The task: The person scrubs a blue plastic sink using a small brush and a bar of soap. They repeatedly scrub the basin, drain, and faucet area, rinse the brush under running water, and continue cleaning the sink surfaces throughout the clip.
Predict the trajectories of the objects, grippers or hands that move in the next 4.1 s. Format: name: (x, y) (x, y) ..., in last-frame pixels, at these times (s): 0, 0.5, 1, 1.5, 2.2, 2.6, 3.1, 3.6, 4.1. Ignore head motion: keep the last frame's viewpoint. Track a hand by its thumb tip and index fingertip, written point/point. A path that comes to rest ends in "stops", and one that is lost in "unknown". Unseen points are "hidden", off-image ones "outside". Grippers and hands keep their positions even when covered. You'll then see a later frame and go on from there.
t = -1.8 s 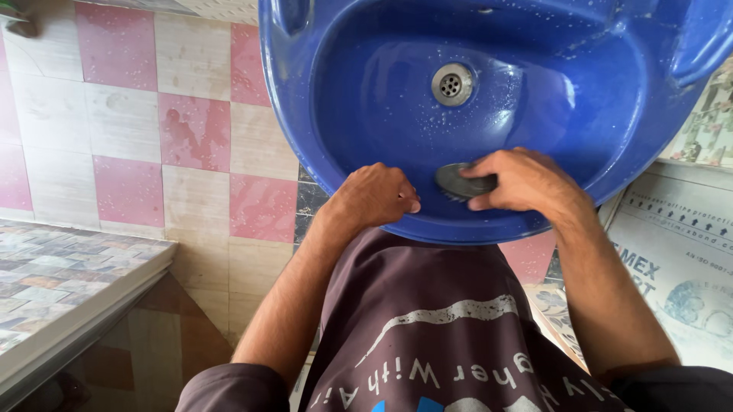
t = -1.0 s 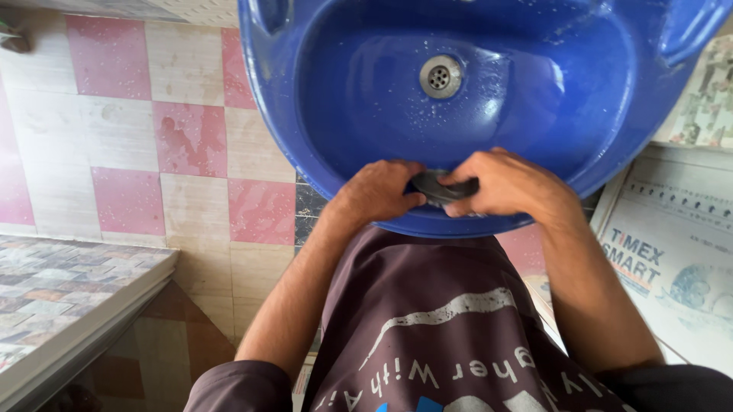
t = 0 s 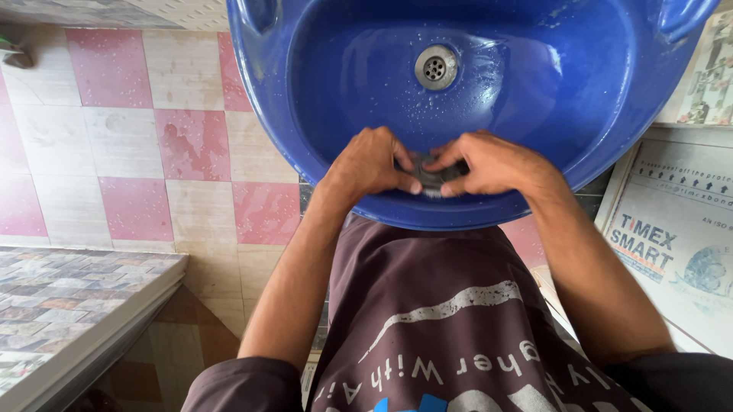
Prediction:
gray oval scrub brush: (433, 173) (422, 147) (451, 53) (450, 82) (448, 154) (458, 140) (442, 158) (438, 161) (441, 133)
left hand: (414, 191)/(409, 164) (411, 169)/(418, 152) (404, 176)/(398, 128) (407, 175)/(408, 87) (408, 158)/(410, 74) (396, 145)/(407, 92) (394, 161)/(409, 119) (397, 159)/(406, 123) (402, 157)/(407, 128)
right hand: (443, 196)/(424, 167) (429, 179)/(434, 151) (441, 92)/(448, 36) (445, 116)/(445, 65) (448, 181)/(452, 157) (459, 172)/(447, 130) (444, 191)/(434, 152) (448, 190)/(429, 154) (445, 163)/(432, 126)

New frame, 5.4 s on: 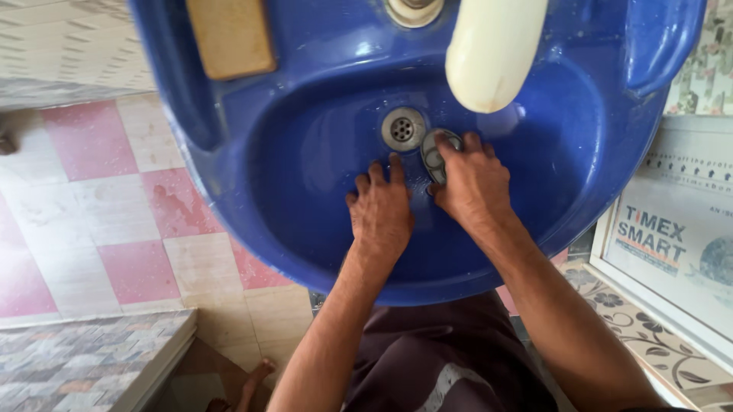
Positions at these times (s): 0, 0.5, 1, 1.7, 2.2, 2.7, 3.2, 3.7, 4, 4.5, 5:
gray oval scrub brush: (442, 156) hidden hidden (438, 170) (429, 161) (421, 205) (407, 182) (408, 222) (390, 199) (377, 129) (355, 152)
left hand: (406, 204)/(391, 157) (417, 200)/(397, 161) (406, 200)/(398, 167) (412, 202)/(397, 148) (400, 204)/(387, 148) (427, 255)/(387, 190) (407, 251)/(370, 180) (397, 251)/(378, 224) (383, 238)/(377, 216) (350, 220)/(337, 195) (335, 206)/(328, 180)
right hand: (434, 195)/(437, 135) (439, 191)/(435, 152) (422, 188)/(432, 186) (446, 196)/(428, 150) (435, 183)/(420, 137) (425, 252)/(414, 174) (423, 212)/(396, 160) (437, 250)/(412, 211) (401, 221)/(368, 178) (386, 161)/(373, 109) (367, 187)/(355, 129)

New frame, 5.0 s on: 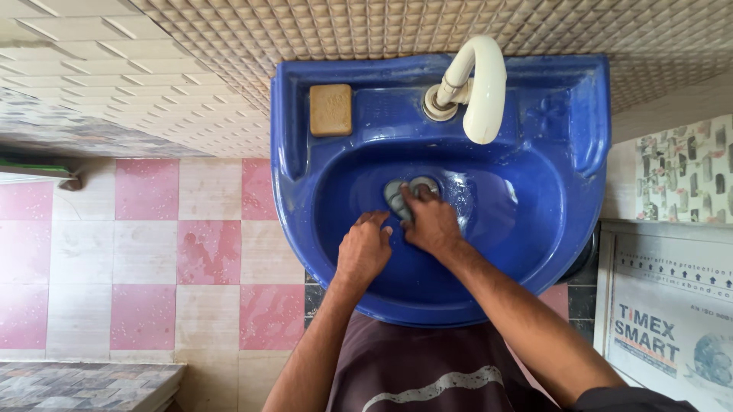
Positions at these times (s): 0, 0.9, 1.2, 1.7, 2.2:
gray oval scrub brush: (401, 200) (409, 115) (412, 118) (420, 112) (426, 117)
left hand: (388, 228)/(384, 211) (371, 156)/(372, 135) (376, 160)/(379, 127) (378, 155)/(386, 128) (381, 151)/(386, 127)
right hand: (405, 226)/(404, 185) (391, 143)/(397, 110) (396, 146)/(402, 113) (397, 146)/(410, 108) (403, 151)/(418, 113)

